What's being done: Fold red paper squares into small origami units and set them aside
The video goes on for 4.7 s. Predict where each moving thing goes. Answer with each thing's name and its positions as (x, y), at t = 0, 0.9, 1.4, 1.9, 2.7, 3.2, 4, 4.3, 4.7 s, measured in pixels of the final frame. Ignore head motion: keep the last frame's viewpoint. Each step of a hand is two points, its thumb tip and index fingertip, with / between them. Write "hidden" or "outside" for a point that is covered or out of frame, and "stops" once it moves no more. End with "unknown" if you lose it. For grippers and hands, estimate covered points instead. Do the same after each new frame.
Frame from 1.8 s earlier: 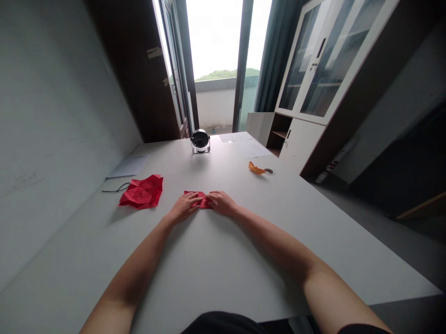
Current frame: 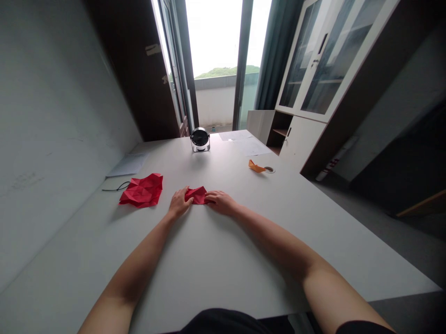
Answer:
folded red origami paper: (197, 196) (200, 198) (202, 202) (201, 195) (205, 193) (206, 196) (200, 206) (200, 208) (199, 210)
left hand: (191, 198)/(189, 187) (197, 202)/(196, 192) (198, 203)/(196, 189) (192, 192)/(188, 182) (199, 195)/(196, 186) (201, 195)/(204, 196) (200, 195)/(203, 199) (201, 197)/(202, 200) (203, 200)/(204, 202)
right hand: (209, 204)/(203, 202) (210, 204)/(205, 197) (212, 200)/(205, 199) (215, 194)/(210, 193) (215, 191)/(212, 193) (215, 192)/(212, 194) (210, 198)/(207, 197) (210, 198)/(207, 198) (209, 200)/(208, 203)

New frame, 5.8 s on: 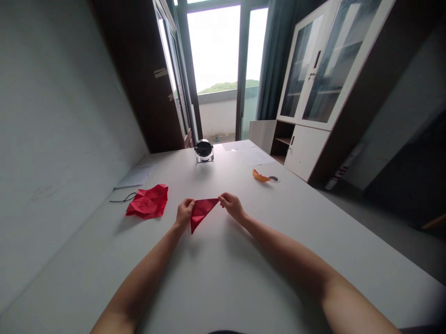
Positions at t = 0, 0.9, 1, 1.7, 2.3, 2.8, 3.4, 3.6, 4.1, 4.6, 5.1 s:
folded red origami paper: (201, 212) (207, 208) (207, 206) (208, 208) (210, 207) (207, 205) (210, 204) stops
left hand: (195, 201)/(195, 202) (199, 203)/(198, 204) (199, 203)/(199, 204) (200, 203)/(199, 204) (201, 204)/(200, 205) (200, 203)/(198, 204) (202, 204)/(200, 201) (200, 203)/(197, 203) (207, 208)/(205, 207) (208, 211)/(207, 209) (202, 207)/(201, 206)
right hand: (220, 197)/(220, 201) (212, 207)/(209, 207) (212, 205)/(210, 207) (212, 206)/(212, 205) (212, 206)/(211, 205) (213, 205)/(212, 207) (215, 204)/(216, 207) (215, 203)/(216, 207) (212, 205)/(218, 208) (215, 201)/(214, 207) (214, 204)/(212, 202)

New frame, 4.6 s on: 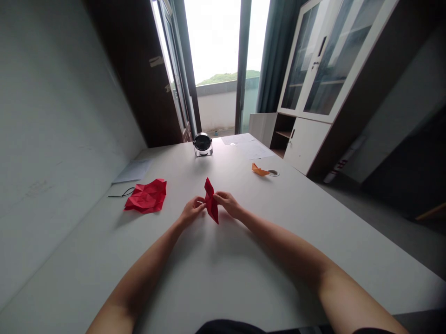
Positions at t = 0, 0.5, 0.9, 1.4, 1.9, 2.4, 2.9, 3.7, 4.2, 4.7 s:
folded red origami paper: (211, 200) (210, 199) (213, 199) (212, 205) (210, 204) (209, 203) (209, 205) (209, 214) (203, 212) (209, 210)
left hand: (207, 205)/(207, 203) (202, 201)/(200, 200) (203, 202)/(202, 201) (208, 206)/(206, 193) (206, 208)/(207, 195) (201, 200)/(206, 197) (203, 202)/(203, 196) (205, 204)/(206, 205) (199, 198)/(200, 202) (203, 202)/(203, 204)

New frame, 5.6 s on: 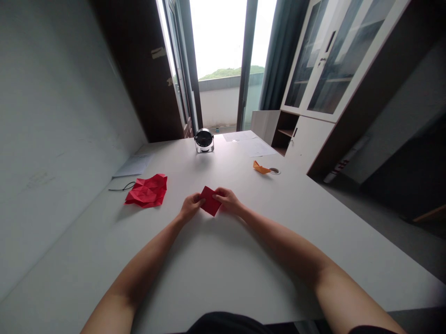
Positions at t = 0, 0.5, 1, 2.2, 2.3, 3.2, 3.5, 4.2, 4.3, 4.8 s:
folded red origami paper: (210, 201) (208, 195) (202, 194) (200, 198) (202, 200) (209, 201) (210, 202) (210, 207) (208, 210) (204, 208)
left hand: (205, 200)/(206, 199) (202, 196)/(203, 195) (199, 193)/(199, 195) (199, 193)/(199, 193) (198, 193)/(199, 193) (205, 199)/(206, 193) (204, 196)/(205, 189) (206, 200)/(208, 198) (207, 200)/(208, 201) (203, 196)/(203, 198)

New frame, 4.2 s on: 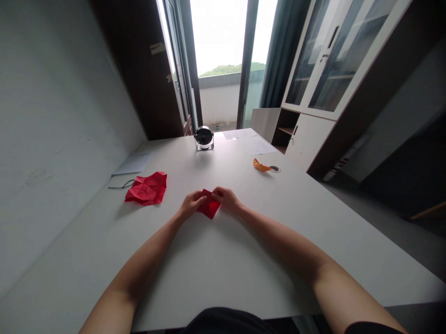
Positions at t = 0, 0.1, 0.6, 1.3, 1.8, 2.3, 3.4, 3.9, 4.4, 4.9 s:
folded red origami paper: (209, 205) (207, 208) (204, 206) (204, 203) (207, 202) (208, 197) (208, 193) (206, 191) (205, 193) (204, 195)
left hand: (206, 198)/(208, 196) (206, 197)/(207, 199) (202, 194)/(202, 196) (200, 192)/(201, 194) (201, 195)/(201, 195) (198, 193)/(200, 195) (202, 195)/(202, 192) (197, 191)/(197, 191) (196, 189)/(198, 191) (200, 190)/(201, 191)

